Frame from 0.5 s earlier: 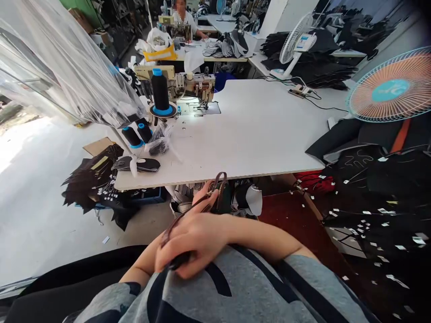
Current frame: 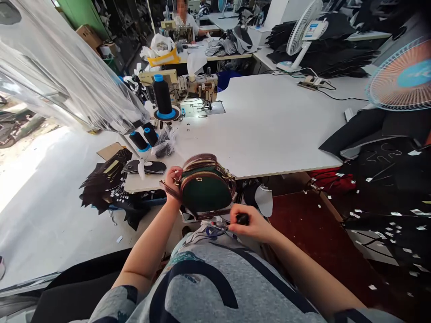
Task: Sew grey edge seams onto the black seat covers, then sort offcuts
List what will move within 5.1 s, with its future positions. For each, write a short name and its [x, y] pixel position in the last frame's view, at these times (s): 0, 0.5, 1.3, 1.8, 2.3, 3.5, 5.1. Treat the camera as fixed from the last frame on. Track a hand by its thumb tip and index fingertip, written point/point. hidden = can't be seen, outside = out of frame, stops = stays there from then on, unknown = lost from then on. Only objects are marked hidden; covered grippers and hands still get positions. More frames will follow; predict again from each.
round green purse with brown strap: [204, 188] [199, 208] [195, 223] [200, 217] [225, 221] [215, 216] [205, 215]
small black key fob: [242, 219] [255, 205] [236, 219] hidden hidden [233, 221] hidden
left hand: [182, 174]/[181, 174] [170, 181]/[174, 184] [163, 204]/[166, 207] [186, 197]/[189, 189] [215, 204]/[210, 167] [199, 204]/[193, 177] [182, 208]/[178, 189]
right hand: [228, 226]/[234, 225] [240, 203]/[236, 196] [223, 220]/[223, 218] [229, 223]/[232, 224] [223, 210]/[221, 212] [236, 200]/[233, 207] [217, 225]/[216, 226]

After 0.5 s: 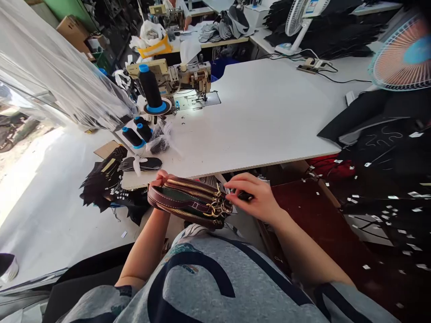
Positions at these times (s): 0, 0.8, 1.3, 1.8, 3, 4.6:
round green purse with brown strap: [190, 201] [187, 216] [195, 210] [214, 213] [207, 208] [202, 207]
small black key fob: [244, 196] [229, 210] hidden hidden [223, 213] hidden
left hand: [161, 177]/[166, 179] [154, 200]/[159, 202] [180, 192]/[184, 183] [204, 197]/[197, 160] [192, 197]/[186, 171] [178, 202]/[173, 184]
right hand: [230, 194]/[225, 188] [216, 212]/[216, 210] [222, 215]/[226, 215] [214, 202]/[212, 204] [225, 192]/[223, 199] [214, 217]/[213, 218]

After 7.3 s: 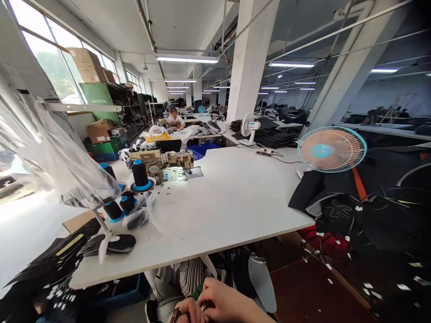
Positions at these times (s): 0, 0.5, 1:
round green purse with brown strap: [199, 298] [199, 312] outside
right hand: [204, 318]/[197, 312] [209, 311]/[202, 314] outside

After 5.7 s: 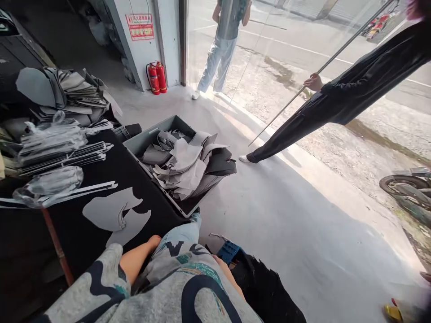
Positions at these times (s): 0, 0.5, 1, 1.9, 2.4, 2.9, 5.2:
bunch of black and grey seat cover panels with red stitching: [190, 166] [190, 166] [190, 166] [206, 152] [186, 162] [83, 163] [103, 158]
curled black and grey seat cover panel: hidden hidden hidden hidden hidden [180, 167] [186, 182]
left hand: [167, 233]/[163, 237] [199, 180]/[193, 172] [204, 182]/[198, 167] [202, 153]/[200, 150] [147, 174]/[154, 168] [70, 170]/[69, 158] [181, 209]/[187, 207]

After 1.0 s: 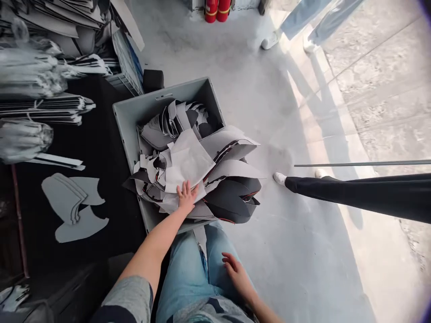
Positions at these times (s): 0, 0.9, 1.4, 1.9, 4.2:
bunch of black and grey seat cover panels with red stitching: [195, 168] [204, 193] [111, 253] [21, 132] [49, 133]
curled black and grey seat cover panel: hidden hidden hidden [143, 204] [124, 255]
left hand: [194, 206]/[196, 182] [168, 231]/[176, 209] outside outside [133, 246]/[143, 245]
right hand: [223, 264]/[219, 256] [230, 222]/[224, 212] unknown

